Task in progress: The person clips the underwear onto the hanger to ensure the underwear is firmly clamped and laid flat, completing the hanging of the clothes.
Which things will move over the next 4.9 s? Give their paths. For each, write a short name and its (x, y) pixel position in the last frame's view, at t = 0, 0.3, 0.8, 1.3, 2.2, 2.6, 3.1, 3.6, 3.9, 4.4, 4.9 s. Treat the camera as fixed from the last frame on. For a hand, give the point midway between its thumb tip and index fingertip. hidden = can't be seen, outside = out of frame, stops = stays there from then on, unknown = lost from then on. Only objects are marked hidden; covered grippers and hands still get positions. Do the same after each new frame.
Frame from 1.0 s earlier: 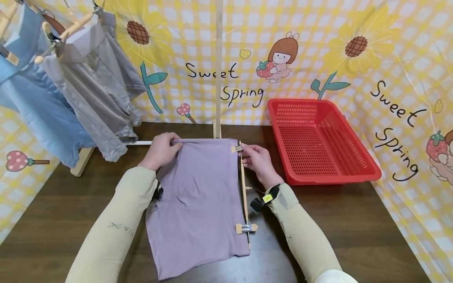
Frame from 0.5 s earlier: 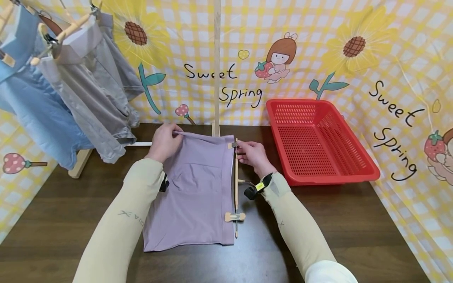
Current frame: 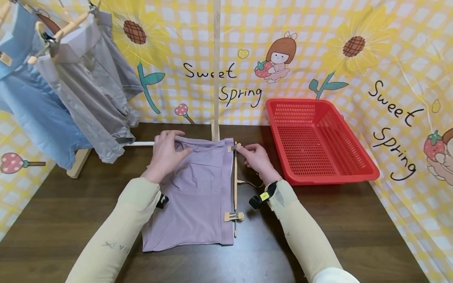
left hand: (181, 141) (189, 157) (205, 194) (216, 235) (219, 228) (218, 226) (213, 221) (220, 217) (220, 218) (222, 226) (228, 225)
right hand: (234, 148) (230, 158) (237, 189) (236, 215) (244, 217) (243, 216) (241, 211) (241, 207) (241, 207) (238, 207) (237, 206)

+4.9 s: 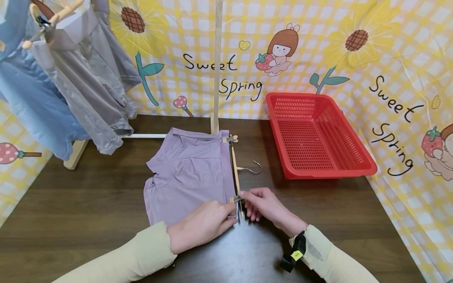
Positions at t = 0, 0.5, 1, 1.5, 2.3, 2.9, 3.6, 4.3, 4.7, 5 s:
purple boxer underwear: (190, 179) (191, 181) (192, 179) (190, 177) (190, 184) (202, 188) (196, 163) (176, 147) (169, 129) (162, 116)
wooden clip hanger: (236, 171) (235, 172) (234, 173) (232, 174) (225, 165) (212, 154) (183, 140) (154, 117) (142, 93) (139, 71)
left hand: (227, 218) (231, 193) (234, 173) (230, 173) (224, 159) (212, 145) (181, 127) (152, 101) (139, 73) (136, 48)
right hand: (235, 200) (235, 200) (233, 206) (229, 205) (219, 198) (209, 193) (215, 142) (214, 79) (212, 56) (208, 54)

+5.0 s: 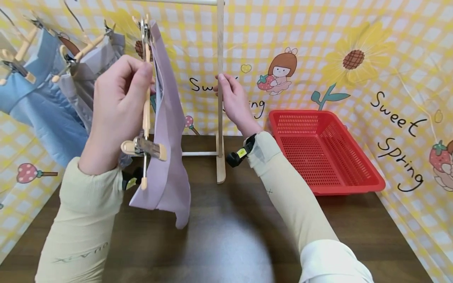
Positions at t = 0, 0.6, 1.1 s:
purple boxer underwear: (167, 134) (171, 113) (171, 104)
wooden clip hanger: (147, 94) (152, 66) (154, 49)
left hand: (145, 76) (151, 45) (153, 29)

